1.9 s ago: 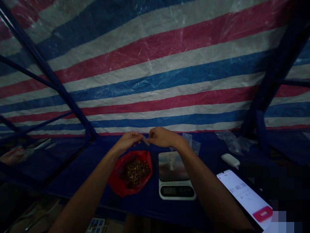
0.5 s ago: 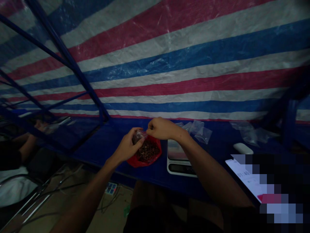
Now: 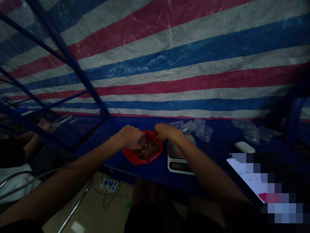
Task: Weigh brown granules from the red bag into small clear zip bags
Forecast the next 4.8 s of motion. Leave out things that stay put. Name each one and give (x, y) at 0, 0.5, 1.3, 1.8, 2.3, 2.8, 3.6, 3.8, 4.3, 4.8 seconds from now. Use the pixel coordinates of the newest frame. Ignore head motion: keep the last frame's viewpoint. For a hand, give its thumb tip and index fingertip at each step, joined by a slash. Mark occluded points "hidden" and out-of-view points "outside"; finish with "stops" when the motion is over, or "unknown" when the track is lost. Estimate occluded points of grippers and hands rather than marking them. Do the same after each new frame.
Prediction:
small clear zip bag: (142, 140) (141, 141) (150, 128) (156, 120) (157, 123) (159, 124) (161, 126) stops
left hand: (141, 147)/(141, 140) (142, 146)/(139, 138) (141, 143)/(142, 140) (158, 125)/(161, 121) (156, 127)/(163, 119) (161, 122)/(162, 116) (132, 132)/(133, 132) (131, 132)/(132, 132) (149, 144)/(150, 143) (150, 150)/(150, 145)
right hand: (157, 138)/(157, 134) (158, 130)/(156, 129) (160, 132)/(160, 132) (175, 115)/(175, 117) (178, 114)/(178, 116) (160, 125)/(157, 128) (148, 138)/(147, 138) (150, 140)/(149, 140) (152, 138)/(150, 138) (153, 140)/(152, 140)

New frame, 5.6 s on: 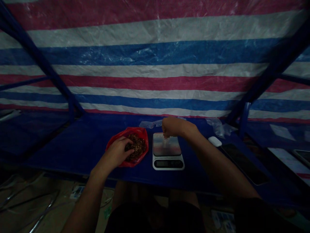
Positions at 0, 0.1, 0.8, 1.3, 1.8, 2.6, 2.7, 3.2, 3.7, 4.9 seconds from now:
left hand: (133, 150)/(134, 145) (133, 150)/(134, 145) (133, 149)/(133, 145) (132, 150)/(133, 145) (131, 147)/(133, 146) (133, 143)/(135, 142) (133, 142)/(135, 141) (170, 133)/(173, 134) (169, 137)/(172, 136) (139, 145)/(141, 141)
right hand: (167, 138)/(165, 135) (168, 138)/(166, 135) (166, 135)/(165, 134) (167, 139)/(166, 137) (167, 135)/(162, 137) (169, 121)/(168, 123) (168, 121)/(167, 124) (171, 119)/(170, 124) stops

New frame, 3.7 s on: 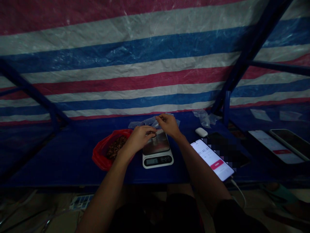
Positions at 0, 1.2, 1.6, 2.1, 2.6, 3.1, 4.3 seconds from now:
left hand: (156, 134)/(159, 133) (127, 147)/(129, 143) (124, 147)/(126, 147) (135, 139)/(137, 141) (151, 135)/(157, 134) (153, 133)/(159, 131) (123, 147)/(126, 149)

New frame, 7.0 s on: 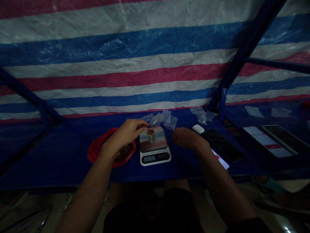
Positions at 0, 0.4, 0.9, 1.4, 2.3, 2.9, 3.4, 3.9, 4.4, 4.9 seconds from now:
small clear zip bag: (171, 122) (171, 122) hidden hidden (169, 123) (152, 130) (140, 140) (139, 136) stops
left hand: (147, 128)/(151, 127) (127, 139)/(131, 138) (120, 153)/(123, 150) (121, 149)/(123, 150) (135, 178)/(140, 172) (156, 150)/(141, 128) (146, 141)/(142, 128) (144, 139)/(139, 130) (149, 139)/(146, 131) (149, 139)/(146, 132)

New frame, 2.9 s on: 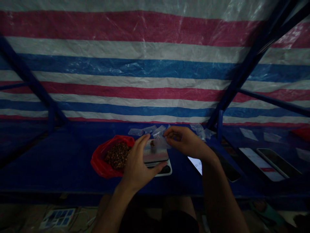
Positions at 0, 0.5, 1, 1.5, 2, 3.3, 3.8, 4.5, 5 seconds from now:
small clear zip bag: (159, 141) (147, 149) (144, 145) (147, 144) (146, 145) (137, 129) (143, 128) (145, 128) (147, 131)
left hand: (161, 161)/(150, 138) (151, 151)/(148, 138) (148, 150)/(143, 140) (153, 150)/(150, 141) (153, 150)/(150, 143) (145, 127)/(142, 127) (151, 131)/(146, 127) (150, 125)/(145, 126) (154, 131)/(148, 126)
right hand: (168, 140)/(165, 138) (154, 142)/(151, 142) (156, 149)/(153, 142) (153, 147)/(149, 139) (152, 148)/(147, 141) (155, 146)/(152, 138) (161, 136)/(155, 129) (164, 133)/(158, 130) (163, 133)/(159, 130)

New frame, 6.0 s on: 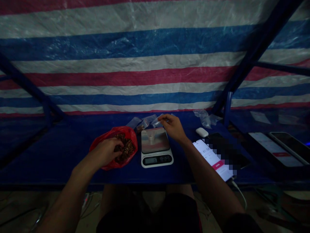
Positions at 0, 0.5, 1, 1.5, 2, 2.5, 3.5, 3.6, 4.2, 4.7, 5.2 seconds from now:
left hand: (121, 151)/(124, 150) (121, 147)/(124, 146) (121, 148)/(124, 148) (134, 138)/(136, 138) (150, 132)/(153, 132) (151, 133)/(156, 133) (151, 130)/(156, 129) (138, 133)/(143, 133) (120, 153)/(123, 151) (120, 152)/(123, 152) (126, 151)/(132, 143)
right hand: (160, 120)/(158, 120) (159, 122)/(156, 121) (143, 124)/(143, 125) (160, 115)/(159, 119) (161, 115)/(160, 121) (161, 114)/(160, 121) (159, 123)/(155, 122) (159, 125)/(154, 126) (152, 127)/(150, 128) (153, 130)/(150, 131) (155, 120)/(152, 121)

